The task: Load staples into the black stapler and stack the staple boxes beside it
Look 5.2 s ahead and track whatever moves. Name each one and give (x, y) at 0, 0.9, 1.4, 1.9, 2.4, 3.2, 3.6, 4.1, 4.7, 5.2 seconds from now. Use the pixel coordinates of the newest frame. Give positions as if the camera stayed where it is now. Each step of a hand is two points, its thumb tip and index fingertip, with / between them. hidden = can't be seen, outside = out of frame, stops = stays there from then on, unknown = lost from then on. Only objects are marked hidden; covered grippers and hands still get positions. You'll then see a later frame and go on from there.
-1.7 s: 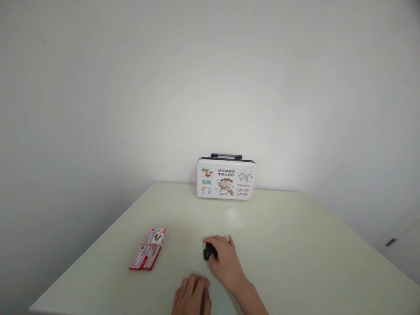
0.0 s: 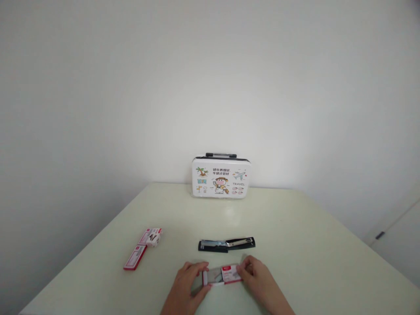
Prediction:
black stapler: (226, 245) (226, 245) (226, 245) (226, 245) (226, 245) (226, 245) (226, 245) (225, 245) (230, 261) (231, 259)
red and white sliding staple box: (223, 275) (218, 278) (218, 277) (210, 279) (215, 279) (225, 282) (224, 285) (221, 288) stops
strip of silver staples: hidden hidden hidden hidden (226, 270) hidden hidden (224, 275) (216, 260) (213, 260)
left hand: (206, 286)/(209, 267) (207, 286)/(209, 265) (207, 287)/(209, 265) (207, 288)/(209, 267) (207, 289)/(209, 266) (212, 295)/(216, 270) (213, 278)/(216, 267) (208, 254)/(207, 241) (216, 273)/(215, 260) (216, 271)/(215, 261)
right hand: (237, 266)/(239, 271) (232, 265)/(230, 270) (235, 272)/(226, 265) (219, 280)/(214, 280) (229, 275)/(222, 271) (240, 296)/(233, 285) (235, 299)/(228, 288) (225, 280)/(221, 279) (219, 261)/(218, 266) (220, 268)/(218, 265)

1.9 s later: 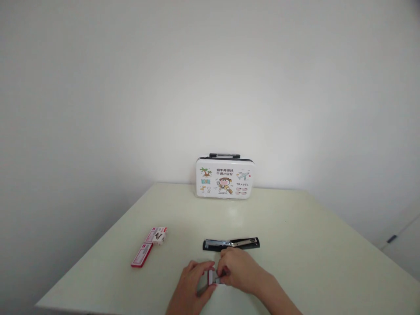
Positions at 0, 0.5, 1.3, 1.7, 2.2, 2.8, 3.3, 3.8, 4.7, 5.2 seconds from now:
black stapler: (230, 244) (230, 244) (230, 244) (230, 244) (230, 245) (234, 260) (236, 259) (234, 259) (234, 254) (221, 261)
red and white sliding staple box: (215, 277) (220, 278) (229, 281) (229, 284) (225, 287) (225, 287) (225, 287) (225, 287) (225, 286) (211, 270)
strip of silver staples: hidden (231, 269) hidden hidden (229, 274) (220, 259) (218, 259) (222, 260) hidden hidden
left hand: (212, 286)/(214, 266) (211, 287)/(214, 265) (217, 293)/(221, 269) (218, 277)/(221, 266) (213, 253)/(211, 240) (221, 272)/(219, 259) (221, 270)/(219, 260) (220, 271)/(220, 260) (211, 307)/(240, 288) (212, 291)/(214, 252)
right hand: (224, 279)/(219, 279) (234, 274)/(227, 270) (245, 295)/(238, 284) (240, 299)/(233, 287) (229, 279)/(225, 278) (224, 260)/(222, 265) (225, 267)/(223, 264) (251, 251)/(249, 249) (232, 248)/(234, 249) (221, 255)/(219, 250)

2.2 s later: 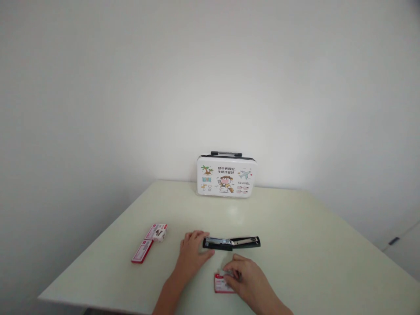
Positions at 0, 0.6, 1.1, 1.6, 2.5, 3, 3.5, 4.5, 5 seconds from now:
black stapler: (230, 243) (234, 258) (235, 257) (234, 258) (234, 253) (221, 259) stops
red and white sliding staple box: (224, 283) (224, 283) (224, 283) (224, 283) (224, 284) (210, 267) (208, 274) stops
red and white staple box: (142, 251) (142, 251) (142, 251) (142, 251) (142, 251) (142, 251) (164, 259) (208, 270) (208, 270)
red and white staple box: (151, 232) (151, 232) (151, 232) (151, 232) (151, 232) (151, 232) (151, 232) (152, 230) (182, 269)
strip of silver staples: (228, 272) (220, 257) (217, 257) (221, 257) hidden hidden hidden hidden hidden
left hand: (213, 251)/(211, 238) (220, 270)/(219, 257) (220, 268)/(219, 258) (220, 268)/(219, 258) (210, 304)/(239, 287) (212, 288)/(214, 250) (168, 264)/(163, 247) (154, 228)/(159, 219) (178, 278)/(180, 253)
right hand: (229, 277)/(225, 276) (224, 258)/(222, 263) (224, 265)/(222, 262) (251, 250)/(248, 247) (231, 246)/(234, 247) (220, 253)/(218, 248) (221, 254)/(219, 251) stops

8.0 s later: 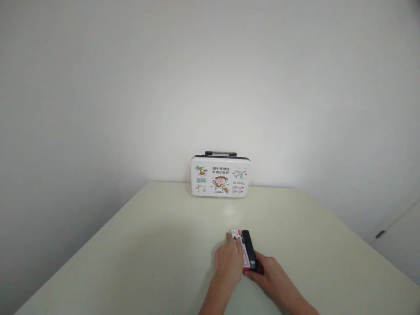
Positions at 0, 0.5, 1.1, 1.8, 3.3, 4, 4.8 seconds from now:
black stapler: (249, 249) (281, 241) (281, 241) (281, 241) (281, 241) (281, 241) (227, 246)
red and white sliding staple box: (246, 269) (272, 256) (272, 256) (272, 256) (272, 256) (272, 256) (220, 266)
red and white staple box: (246, 264) (273, 253) (273, 253) (273, 253) (273, 253) (273, 253) (219, 261)
red and white staple box: (245, 256) (274, 247) (274, 247) (274, 247) (274, 247) (274, 247) (219, 252)
small white printed box: (237, 237) (264, 232) (264, 232) (264, 232) (264, 232) (264, 232) (218, 234)
right hand: (250, 273)/(245, 260) (290, 264)/(291, 240) (216, 277)/(216, 253) (217, 280)/(216, 257) (215, 282)/(215, 258) (267, 242)/(273, 224) (226, 241)/(231, 228)

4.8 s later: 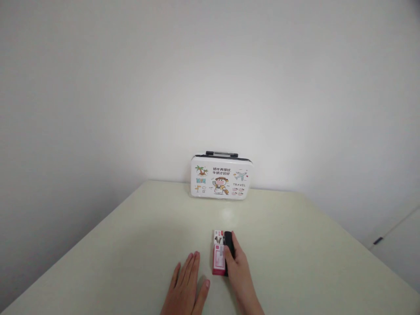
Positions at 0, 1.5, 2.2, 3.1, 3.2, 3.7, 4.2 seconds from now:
black stapler: (229, 251) (223, 254) (204, 265) (225, 264) stops
red and white sliding staple box: (219, 271) (186, 262) (201, 295) (208, 292) (210, 291) (202, 290) (198, 291)
red and white staple box: (219, 267) (146, 271) stops
red and white staple box: (219, 256) (171, 244) stops
small white printed box: (219, 237) (193, 233) stops
left hand: (202, 284)/(202, 256) (189, 269)/(190, 253) (204, 306)/(208, 272) (200, 310)/(202, 288) (198, 307)/(200, 287) (196, 303)/(201, 279) (196, 303)/(201, 278)
right hand: (226, 245)/(231, 232) (221, 249)/(228, 235) (198, 270)/(197, 258) (215, 283)/(219, 297) (217, 283)/(222, 297) (204, 269)/(204, 268) (201, 273)/(196, 276)

